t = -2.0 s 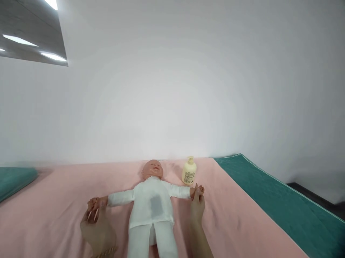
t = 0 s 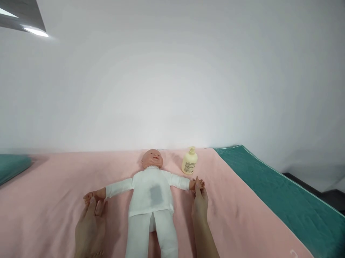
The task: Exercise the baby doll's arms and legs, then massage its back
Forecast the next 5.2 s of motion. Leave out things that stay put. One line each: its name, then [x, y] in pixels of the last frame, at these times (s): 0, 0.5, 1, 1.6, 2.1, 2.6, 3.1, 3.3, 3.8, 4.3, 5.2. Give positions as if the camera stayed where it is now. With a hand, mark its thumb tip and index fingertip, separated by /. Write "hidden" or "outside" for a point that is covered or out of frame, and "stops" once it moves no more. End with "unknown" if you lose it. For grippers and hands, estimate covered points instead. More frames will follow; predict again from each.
left hand: [96, 196]/[98, 193] [121, 192]/[119, 187] [117, 191]/[115, 187] [140, 200]/[138, 189] [148, 207]/[152, 196] [103, 192]/[107, 186] [100, 194]/[102, 191] [123, 192]/[122, 188] [144, 203]/[151, 197] [103, 192]/[106, 191] [137, 198]/[138, 190]
right hand: [198, 179]/[196, 177] [182, 185]/[185, 179] [183, 185]/[186, 179] [175, 190]/[176, 182] [161, 201]/[156, 191] [186, 181]/[186, 176] [196, 181]/[194, 176] [182, 184]/[184, 176] [159, 200]/[154, 191] [196, 180]/[194, 177] [172, 192]/[173, 181]

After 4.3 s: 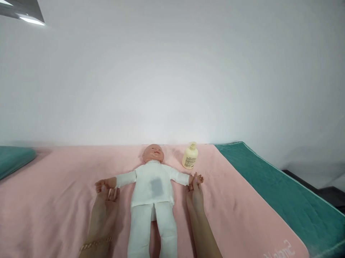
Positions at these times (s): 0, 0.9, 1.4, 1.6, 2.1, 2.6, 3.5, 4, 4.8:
left hand: [107, 184]/[109, 183] [139, 190]/[140, 182] [145, 195]/[152, 189] [145, 194]/[148, 187] [96, 190]/[102, 188] [123, 185]/[120, 181] [145, 195]/[153, 186] [126, 185]/[126, 179] [125, 187]/[123, 180]
right hand: [196, 174]/[194, 171] [172, 185]/[174, 175] [161, 192]/[155, 184] [164, 191]/[161, 181] [197, 175]/[195, 172] [192, 177]/[192, 171] [161, 193]/[155, 184] [177, 182]/[179, 173] [179, 181]/[184, 172]

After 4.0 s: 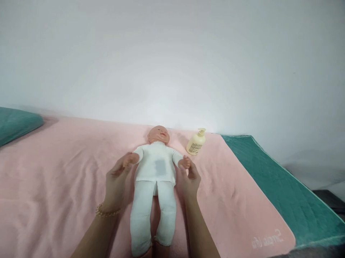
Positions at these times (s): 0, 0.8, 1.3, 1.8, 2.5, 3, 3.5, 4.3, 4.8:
left hand: [131, 161]/[132, 155] [130, 163]/[128, 156] [149, 173]/[156, 165] [150, 173]/[157, 165] [124, 159]/[121, 154] [128, 131]/[133, 134] unknown
right hand: [182, 165]/[185, 157] [183, 165]/[189, 157] [167, 173]/[164, 163] [167, 174]/[161, 164] [202, 163]/[199, 160] [191, 140]/[187, 139] [178, 133]/[174, 140] [177, 151]/[177, 149] [179, 181]/[184, 171]

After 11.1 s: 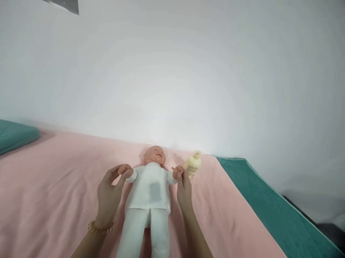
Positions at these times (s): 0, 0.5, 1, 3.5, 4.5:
left hand: [128, 170]/[124, 167] [137, 153]/[136, 153] [137, 154]/[134, 154] unknown
right hand: [177, 172]/[176, 167] [174, 157]/[173, 157] unknown

